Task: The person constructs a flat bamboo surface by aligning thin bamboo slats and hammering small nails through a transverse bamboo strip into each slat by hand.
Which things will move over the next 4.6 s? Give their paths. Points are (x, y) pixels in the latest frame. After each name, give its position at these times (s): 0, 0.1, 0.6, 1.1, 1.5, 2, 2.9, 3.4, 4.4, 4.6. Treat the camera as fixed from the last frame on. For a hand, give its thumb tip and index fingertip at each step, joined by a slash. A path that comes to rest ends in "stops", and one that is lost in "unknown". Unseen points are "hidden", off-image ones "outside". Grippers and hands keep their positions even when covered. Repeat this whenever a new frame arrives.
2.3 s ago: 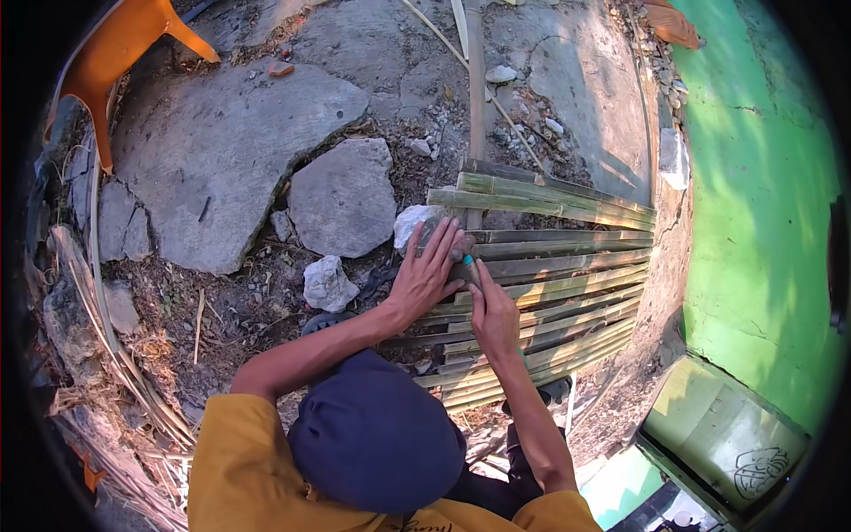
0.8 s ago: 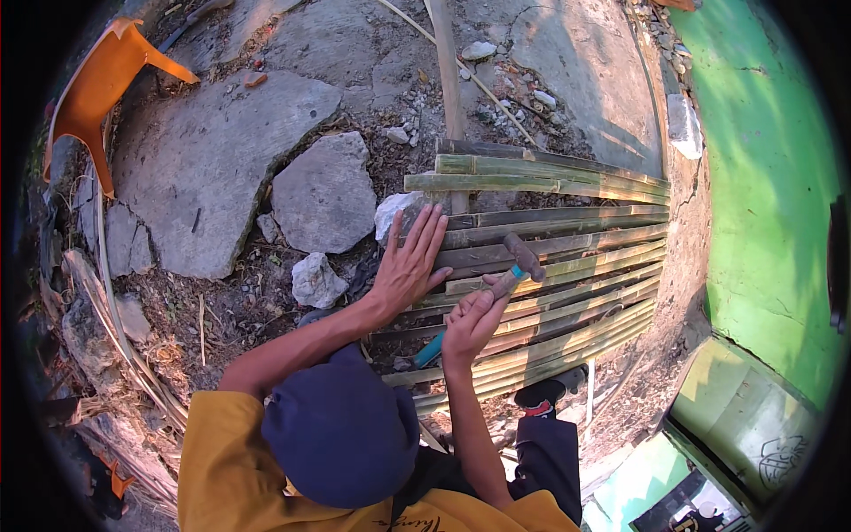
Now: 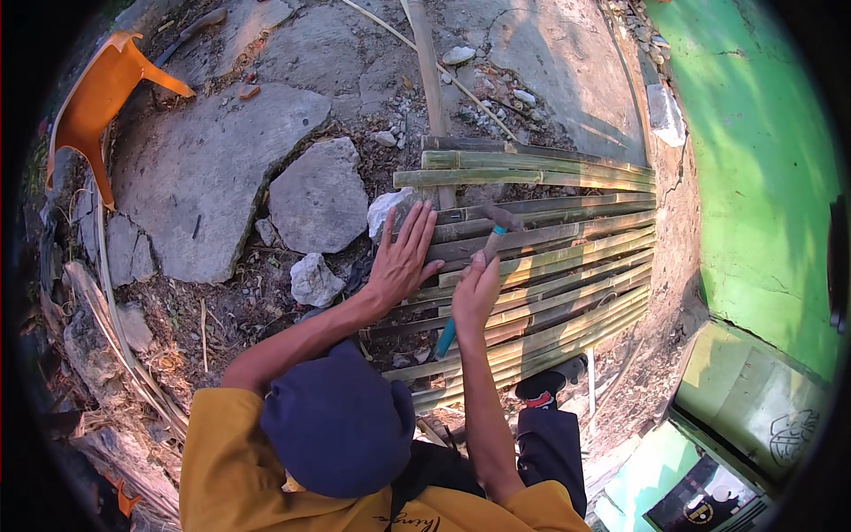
hammer with teal grip: (477, 273) (489, 273) (464, 272) (469, 285) (498, 309) (516, 320) (512, 311) (511, 316) (500, 317) (500, 317)
green bamboo slat: (532, 177) (532, 177) (532, 177) (532, 177) (544, 172) (542, 192) (544, 185) (543, 185) stops
right hand: (469, 252)/(468, 258) (490, 251)/(494, 249) (462, 249)/(466, 250) (466, 247)/(469, 252) (497, 273)/(489, 277) (515, 289)/(508, 297) (500, 285)/(499, 291) (496, 290)/(508, 286) (514, 209)/(511, 193) (523, 218)/(520, 202)

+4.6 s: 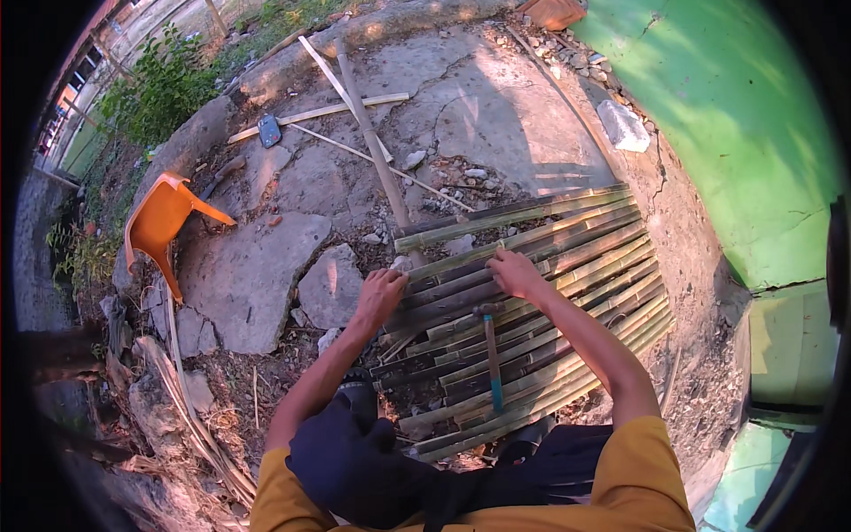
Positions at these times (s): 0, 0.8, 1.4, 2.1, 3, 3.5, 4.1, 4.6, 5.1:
bamboo slat panel: (532, 314) (532, 314) (532, 314) (532, 314) (532, 314) (532, 314) (532, 314) (532, 314) (514, 292)
green bamboo slat: (516, 241) (495, 212) (490, 221) (515, 216) stops
left hand: (404, 285)/(406, 275) (360, 287)/(368, 263) (361, 281)/(367, 256) (425, 299)/(404, 274) (422, 294)/(409, 267) (395, 294)/(382, 267) (369, 277)/(355, 247) (386, 277)/(371, 245) (481, 340)/(489, 313)
right hand: (497, 272)/(489, 260) (627, 403)/(629, 398) (632, 376)/(635, 370) (611, 343)/(622, 329) (635, 342)/(648, 347) (654, 319)/(649, 316) (648, 339)/(651, 335) (578, 461)/(588, 452) (652, 313)/(654, 318)

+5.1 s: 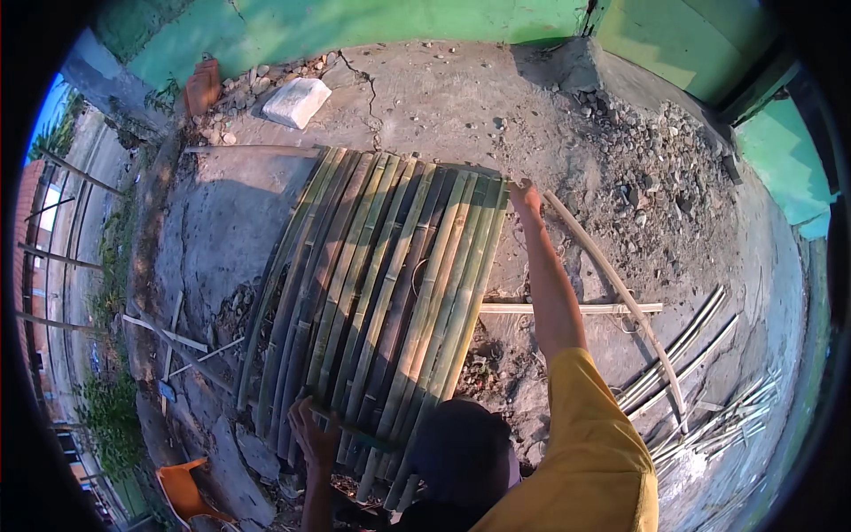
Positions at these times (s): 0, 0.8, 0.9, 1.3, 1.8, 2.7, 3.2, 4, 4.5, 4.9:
bamboo slat panel: (379, 306) (364, 270) (362, 264) (361, 266) (346, 279) (371, 287) (370, 298) (368, 352) stops
green bamboo slat: (287, 273) (287, 273) (287, 273) (287, 273) (287, 273) (287, 273) (287, 273) (287, 273) (309, 286) (322, 291)
black plastic bag: hidden (505, 201) (505, 201) (505, 201) (505, 201) (494, 229) (537, 263) (529, 263) stops
left hand: (331, 414)/(310, 396) (443, 395)/(418, 362) (445, 393)/(419, 360) (479, 249)/(484, 241) (455, 252)/(457, 226) (478, 268)/(473, 241) (474, 289)/(467, 286) (236, 440)/(233, 435) (269, 413)/(259, 407) (275, 408)/(269, 403)
right hand: (511, 174)/(522, 172) (506, 102)/(500, 111) (515, 90)/(506, 97) (518, 94)/(512, 96) (488, 158)/(493, 149) (474, 243)/(469, 219) (538, 274)/(544, 254) (527, 203)/(523, 188) (290, 394)/(282, 373) (274, 391)/(269, 380)

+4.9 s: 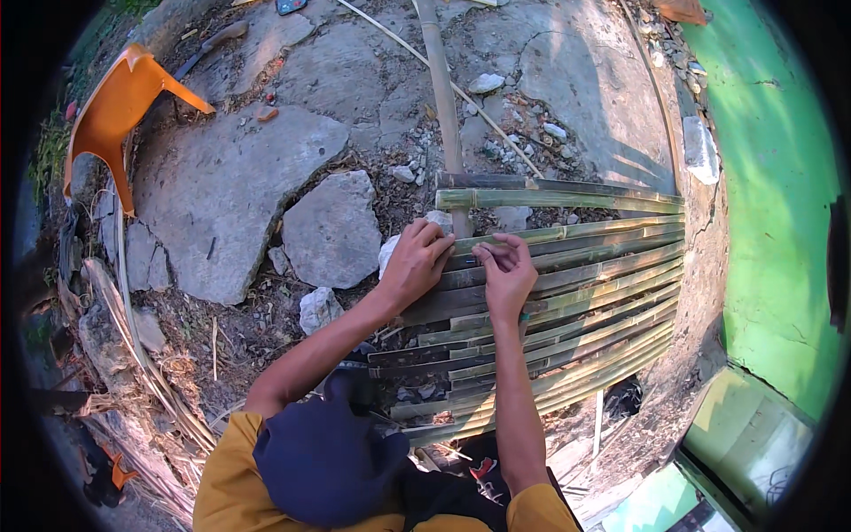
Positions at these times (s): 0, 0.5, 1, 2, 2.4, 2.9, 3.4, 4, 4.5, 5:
hammer with teal grip: (523, 323) (523, 323) (523, 323) (523, 323) (532, 335) (504, 322) (497, 314) (485, 313) (495, 320) (507, 344)
right hand: (481, 244)/(496, 233) (479, 245)/(485, 240) (477, 243)/(483, 238) (524, 299)/(545, 297) (526, 317)/(537, 307) (492, 291)/(503, 274) (486, 285)/(496, 270) (480, 283)/(489, 268) (480, 285)/(488, 274) (501, 303)/(509, 283)

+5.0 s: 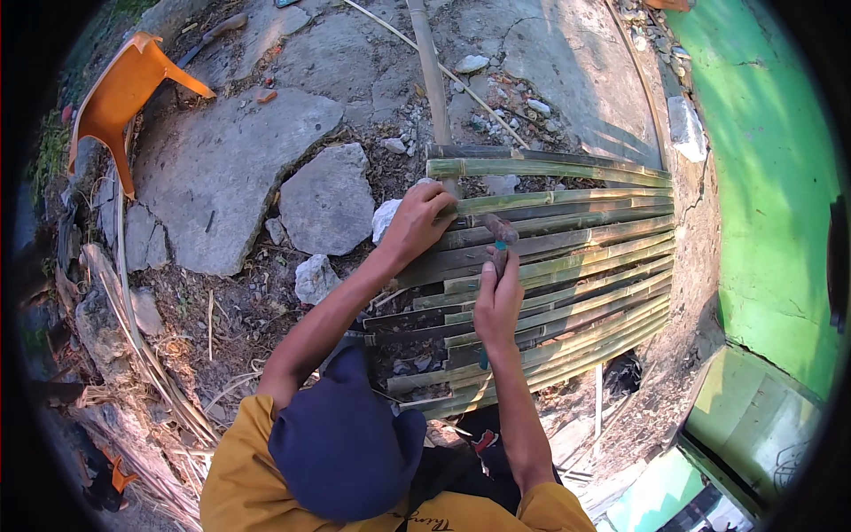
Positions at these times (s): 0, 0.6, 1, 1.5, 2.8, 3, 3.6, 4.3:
hammer with teal grip: (496, 283) (510, 259) (513, 289) (509, 293) (486, 243) (469, 241) (506, 287) (526, 262)
left hand: (451, 213)/(452, 201) (461, 242)/(438, 195) (457, 269)/(429, 194) (454, 267)/(430, 194) (458, 255)/(431, 193) (460, 255)/(431, 194) (453, 237)/(434, 194) (442, 244)/(432, 194)
right hand: (490, 259)/(497, 242) (503, 229)/(504, 210) (503, 223)/(497, 204) (494, 220)/(487, 204) (464, 211)/(478, 187) (458, 209)/(466, 186) (501, 224)/(507, 203) (508, 217)/(507, 203)

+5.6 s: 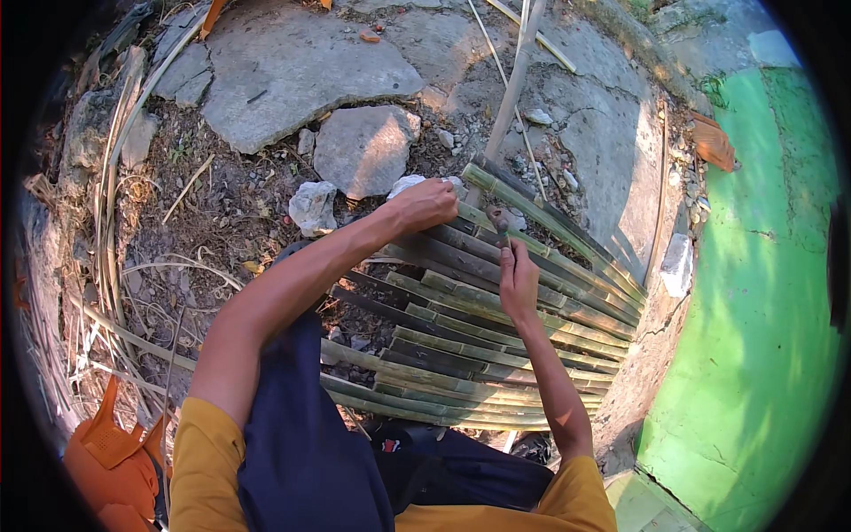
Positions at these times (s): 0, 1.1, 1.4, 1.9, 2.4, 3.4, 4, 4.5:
hammer with teal grip: (509, 258) (492, 315) (474, 299) (470, 296) (514, 264) (525, 234) (501, 234) (495, 240)
left hand: (441, 209)/(448, 198) (450, 209)/(450, 198) (448, 208)/(451, 200) (442, 205)/(450, 195) (435, 215)/(454, 193) (448, 209)/(456, 194) (453, 227)/(454, 197) (459, 211)/(450, 198)
right hand: (505, 245)/(503, 241) (488, 267)/(466, 280) (484, 252)/(461, 259) (476, 255)/(460, 254) (482, 275)/(482, 256) (508, 228)/(512, 221) (490, 222)/(497, 220) (493, 236)/(495, 225)

